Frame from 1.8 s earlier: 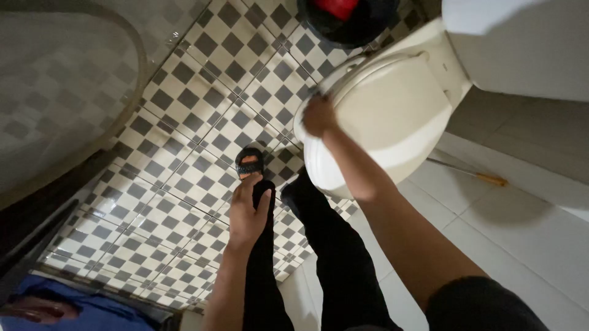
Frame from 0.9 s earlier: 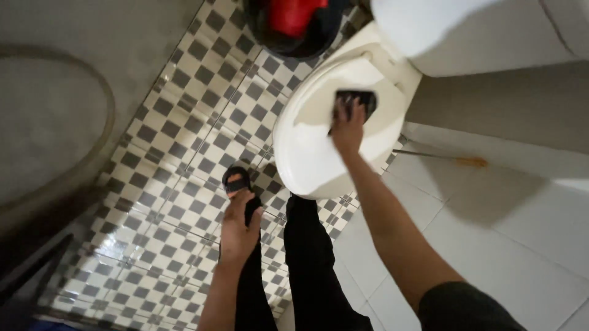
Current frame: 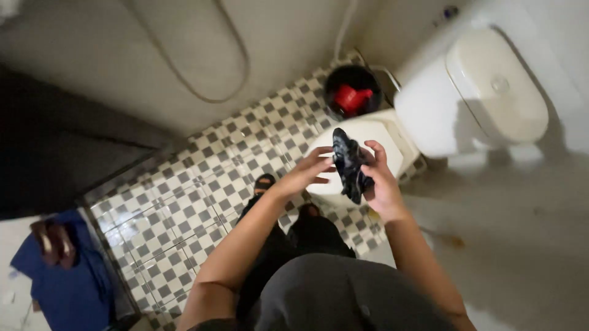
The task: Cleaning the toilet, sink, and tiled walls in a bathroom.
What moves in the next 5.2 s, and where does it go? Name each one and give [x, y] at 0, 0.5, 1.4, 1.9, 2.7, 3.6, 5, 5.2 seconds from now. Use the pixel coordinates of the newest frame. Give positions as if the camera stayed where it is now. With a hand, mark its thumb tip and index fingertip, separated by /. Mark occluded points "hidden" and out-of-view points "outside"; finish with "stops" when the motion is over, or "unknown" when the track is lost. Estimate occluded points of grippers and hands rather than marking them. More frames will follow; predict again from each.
black and grey striped cloth: [349, 165] [251, 154] [104, 143] [115, 88] [114, 60] [113, 64] [100, 60] [123, 61]
left hand: [329, 160]/[333, 149] [259, 166]/[223, 126] [90, 126]/[89, 124] [82, 79]/[102, 72] [79, 45]/[73, 37] [42, 47]/[64, 31] [2, 31]/[61, 9] [34, 45]/[69, 19]
right hand: [364, 169]/[368, 143] [269, 152]/[263, 144] [132, 31]/[132, 38] outside outside outside outside outside/[148, 16]

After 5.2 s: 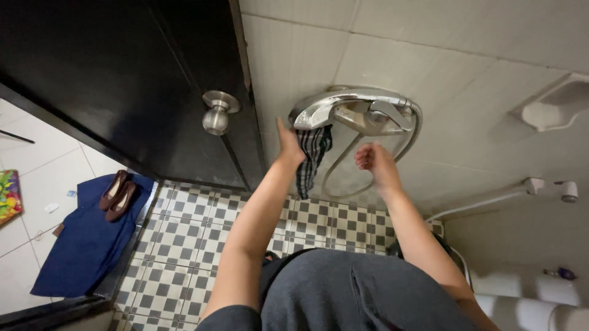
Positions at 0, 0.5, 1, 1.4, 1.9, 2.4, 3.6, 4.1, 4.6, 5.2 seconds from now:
black and grey striped cloth: [313, 153] [310, 151] [308, 150] [306, 143] [314, 150] [307, 166] [292, 175] [298, 231] [299, 277] [253, 269]
chrome shower faucet lever: [389, 112] [389, 112] [389, 112] [389, 112] [389, 112] [374, 110] [377, 119] stops
left hand: [278, 116]/[304, 112] [306, 123]/[305, 123] [294, 128]/[305, 128] [317, 141]/[314, 124] [299, 132]/[311, 138] [301, 131]/[305, 136] [286, 148]/[299, 154] [295, 183]/[298, 191] [280, 252]/[318, 262] [250, 264]/[277, 264]
right hand: [378, 141]/[362, 151] [314, 149]/[317, 127] [312, 120]/[309, 117] [313, 125]/[316, 121] [306, 147]/[304, 141] [362, 134]/[377, 108] [291, 217]/[311, 191] [314, 278]/[314, 250] [306, 274]/[307, 255] [268, 257]/[237, 231]

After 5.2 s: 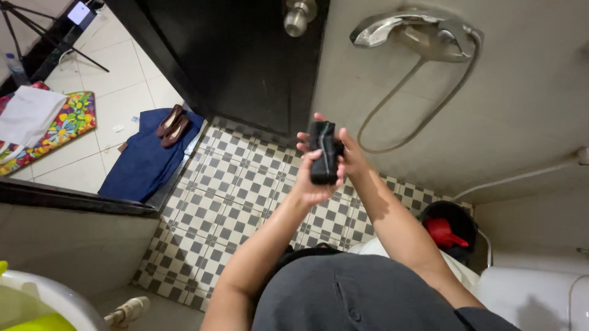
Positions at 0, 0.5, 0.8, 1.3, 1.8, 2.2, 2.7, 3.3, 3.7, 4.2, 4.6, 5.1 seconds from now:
black and grey striped cloth: [323, 152] [329, 125] [317, 127] [316, 122] [349, 139] [329, 134] [343, 136] [408, 132] [393, 136] [412, 226] [415, 306] outside
left hand: [319, 151]/[341, 157] [335, 141]/[322, 124] [324, 145]/[305, 128] [319, 133]/[332, 134] [341, 142]/[359, 148] [340, 147]/[322, 135] [357, 151]/[338, 133] [400, 153]/[399, 132] [377, 107]/[387, 102] [418, 237]/[449, 210] [447, 278]/[455, 288] outside
right hand: [345, 131]/[316, 116] [320, 88]/[322, 94] [308, 116]/[312, 118] [335, 99]/[323, 79] [367, 86]/[362, 108] [321, 98]/[323, 115] [335, 111]/[342, 123] [422, 143]/[428, 127] [425, 196]/[437, 175] [373, 225]/[406, 225] outside outside

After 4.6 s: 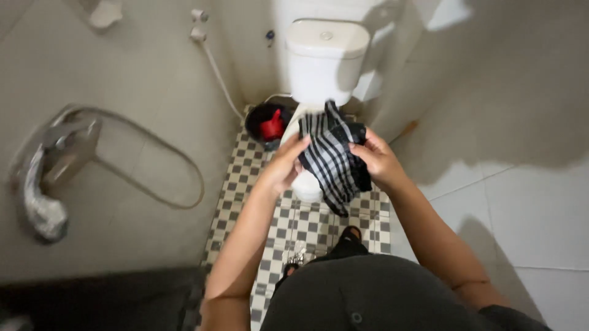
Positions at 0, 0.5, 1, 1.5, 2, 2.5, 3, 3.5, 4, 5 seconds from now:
black and grey striped cloth: [333, 158] [409, 147] [446, 106] outside outside outside outside outside outside outside
left hand: [307, 138]/[313, 130] [411, 149]/[412, 117] [449, 100]/[444, 102] [437, 38]/[450, 47] [383, 29]/[395, 33] [361, 19]/[369, 24] [347, 35]/[349, 39] [386, 0]/[386, 7] [393, 5]/[395, 13] [402, 16]/[408, 19]
right hand: [351, 149]/[344, 136] [412, 129]/[406, 119] [434, 125]/[463, 97] outside outside outside outside outside outside outside

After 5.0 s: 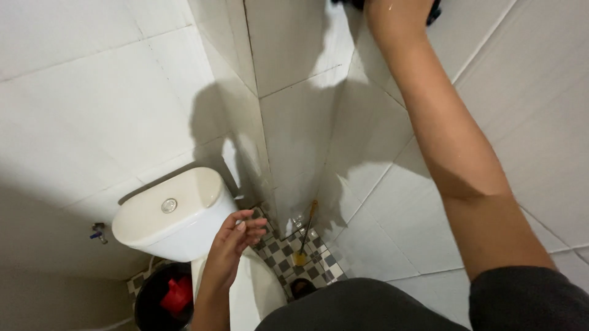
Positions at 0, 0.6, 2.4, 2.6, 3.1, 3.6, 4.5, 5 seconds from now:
black and grey striped cloth: [391, 5] [370, 125] hidden outside outside outside outside outside
left hand: [244, 223]/[253, 215] [228, 265]/[240, 254] outside outside outside outside outside outside
right hand: [381, 5]/[379, 10] [381, 132]/[381, 118] unknown

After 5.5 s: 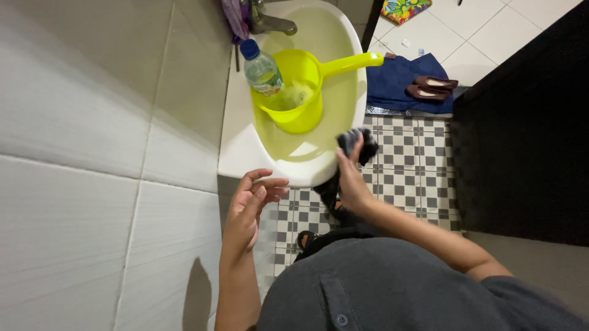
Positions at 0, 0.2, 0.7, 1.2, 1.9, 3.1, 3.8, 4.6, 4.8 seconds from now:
black and grey striped cloth: [352, 156] [364, 91] [362, 91] [360, 52] [339, 28] [277, 108] [279, 104] [307, 66] [344, 74]
neon yellow water dipper holding a bottle and scrubber: [290, 89] [290, 89] [290, 89] [280, 103] [287, 108] [274, 183] [256, 190] [270, 125] [267, 113]
left hand: [264, 187]/[271, 172] [276, 181]/[282, 166] [353, 100]/[352, 92] [345, 78]/[350, 80] [345, 100]/[342, 101] [347, 240]/[321, 222] [322, 259]/[301, 234] [305, 188]/[298, 165] [311, 165]/[306, 146]
right hand: [346, 148]/[362, 132] [354, 101]/[366, 77] [358, 113]/[354, 86] [363, 89]/[352, 67] [351, 61]/[345, 53] [278, 117]/[275, 107] [291, 115]/[286, 110] [327, 50]/[304, 46] [346, 100]/[336, 74]

